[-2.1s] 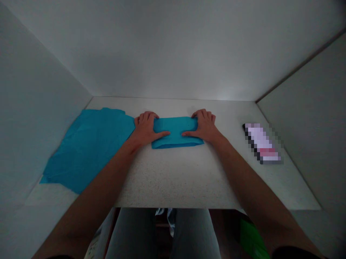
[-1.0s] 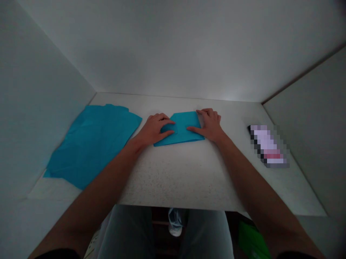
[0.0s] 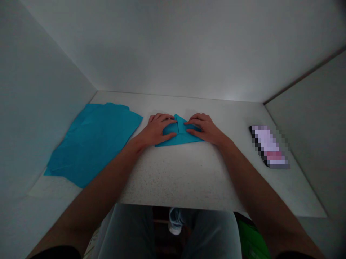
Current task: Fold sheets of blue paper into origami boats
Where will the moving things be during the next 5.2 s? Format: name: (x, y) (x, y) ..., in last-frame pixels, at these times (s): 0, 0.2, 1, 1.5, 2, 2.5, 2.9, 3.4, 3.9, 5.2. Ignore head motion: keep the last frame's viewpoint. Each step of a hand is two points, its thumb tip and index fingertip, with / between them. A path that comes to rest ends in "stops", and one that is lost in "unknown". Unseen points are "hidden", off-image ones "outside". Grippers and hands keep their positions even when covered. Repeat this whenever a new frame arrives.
blue origami paper: (180, 132) (180, 132) (177, 131) (181, 125) (187, 120) (187, 114) (184, 114) (185, 112) (184, 114) (188, 116)
left hand: (174, 134)/(177, 122) (176, 137)/(180, 120) (169, 129)/(170, 123) (169, 132)/(163, 121) (169, 121)/(168, 113) (168, 115)/(164, 116) (161, 111)/(157, 104) (162, 112)/(159, 112) (163, 111)/(160, 109) (167, 116)/(168, 114)
right hand: (186, 130)/(183, 126) (186, 131)/(182, 126) (191, 126)/(187, 120) (196, 116)/(196, 115) (203, 112)/(203, 111) (205, 109)/(209, 110) (204, 109)/(205, 109) (204, 111)/(207, 111) (202, 111)/(204, 111) (211, 107)/(214, 113)

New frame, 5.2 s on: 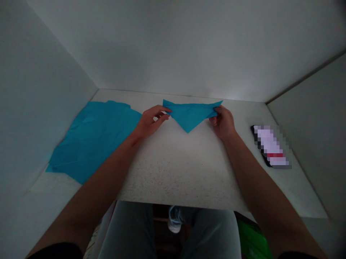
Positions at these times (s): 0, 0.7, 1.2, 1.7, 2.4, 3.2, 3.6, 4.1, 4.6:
blue origami paper: (190, 115) (180, 110) (179, 118) (185, 117) (184, 105) (182, 106) (182, 106) (180, 115) (178, 116)
left hand: (169, 115)/(169, 113) (164, 108)/(153, 102) (165, 109)/(161, 107) (160, 111)/(163, 109) (168, 111)/(158, 112) (169, 114)/(163, 110) (167, 115)/(164, 109) (168, 118)/(165, 116) (176, 128)/(175, 108)
right hand: (213, 106)/(215, 112) (204, 114)/(203, 110) (199, 115)/(199, 112) (205, 112)/(204, 111) (203, 110)/(206, 110) (200, 114)/(204, 110) (200, 113)/(204, 110) (196, 115)/(200, 115) (183, 132)/(178, 116)

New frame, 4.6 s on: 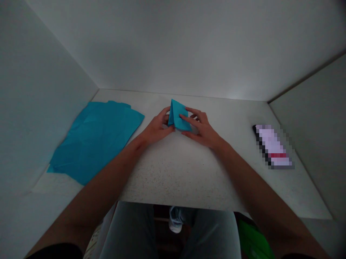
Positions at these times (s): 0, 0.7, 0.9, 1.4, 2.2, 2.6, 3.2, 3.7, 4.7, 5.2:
blue origami paper: (178, 116) (181, 113) (182, 113) (182, 117) (184, 121) (185, 125) (186, 123) (182, 118) (182, 122) (184, 111)
left hand: (177, 128)/(176, 108) (176, 121)/(172, 112) (176, 121)/(174, 113) (172, 113)/(166, 110) (176, 120)/(172, 122) (185, 134)/(187, 122) (183, 134)/(185, 114) (176, 119)/(178, 115) (173, 111)/(170, 116) (171, 111)/(165, 107)
right hand: (183, 132)/(179, 116) (193, 119)/(191, 113) (192, 119)/(192, 113) (195, 116)/(194, 112) (194, 115)/(194, 116) (186, 129)/(188, 114) (185, 130)/(183, 109) (194, 119)/(186, 118) (193, 119)/(195, 121) (203, 109)/(209, 114)

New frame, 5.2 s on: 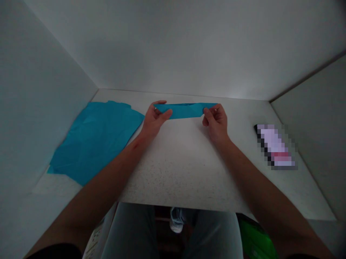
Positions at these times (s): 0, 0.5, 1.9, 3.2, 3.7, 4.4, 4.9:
blue origami paper: (185, 111) (183, 115) (175, 116) (255, 112) stops
blue origami paper: (98, 140) (98, 140) (98, 140) (98, 140) (91, 139) (182, 138) (178, 125)
left hand: (171, 111)/(165, 107) (175, 111)/(172, 119) (153, 97)/(159, 106) unknown
right hand: (204, 109)/(210, 114) (191, 119)/(200, 123) (188, 124)/(189, 126) (147, 124)/(152, 121) (120, 110)/(124, 109) (209, 111)/(220, 110) (206, 118)/(204, 108)

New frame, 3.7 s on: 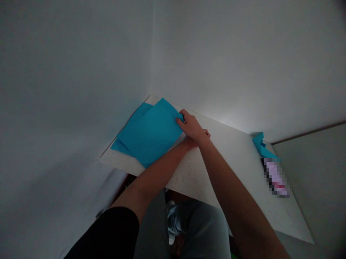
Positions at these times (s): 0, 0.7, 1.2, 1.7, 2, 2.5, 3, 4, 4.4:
blue origami paper: (151, 132) (218, 152) (210, 141) (218, 149) (231, 147) (215, 141) (212, 140) (218, 138) (214, 141)
left hand: (208, 136)/(207, 139) (213, 131)/(209, 133) (201, 125)/(195, 115) (197, 124)/(199, 122) (208, 135)/(207, 121) (206, 128)/(202, 124) (204, 126)/(197, 121) (208, 132)/(202, 127) (212, 139)/(208, 134)
right hand: (177, 118)/(178, 118) (239, 138)/(244, 140) (233, 142)/(230, 134) (234, 141)/(232, 141) (237, 138)/(240, 143) (235, 139)/(234, 143) (229, 139)/(230, 132) (233, 138)/(225, 134) (223, 145)/(218, 137)

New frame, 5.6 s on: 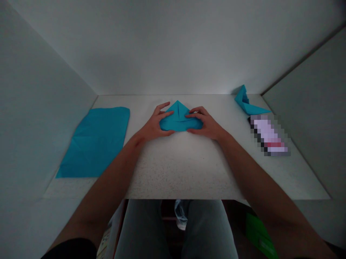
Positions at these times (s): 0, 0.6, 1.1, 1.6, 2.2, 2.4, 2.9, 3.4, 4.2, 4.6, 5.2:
blue origami paper: (180, 119) (179, 116) (180, 115) (181, 117) (180, 112) (180, 111) (183, 113) (182, 118) (178, 115) (183, 115) (187, 109)
left hand: (174, 135)/(175, 113) (170, 120)/(168, 119) (171, 123)/(167, 115) (169, 120)/(167, 112) (166, 113)/(161, 112) (165, 112)/(160, 106) (162, 114)/(163, 112) (164, 117)/(161, 108) (161, 110)/(150, 98) (164, 113)/(162, 111) (165, 113)/(167, 110)
right hand: (187, 132)/(184, 117) (188, 126)/(186, 120) (194, 114)/(194, 115) (198, 110)/(195, 109) (200, 110)/(200, 107) (201, 108)/(204, 101) (202, 111)/(201, 110) (196, 116)/(198, 106) (196, 115)/(204, 95) (200, 111)/(202, 101) (204, 112)/(205, 102)

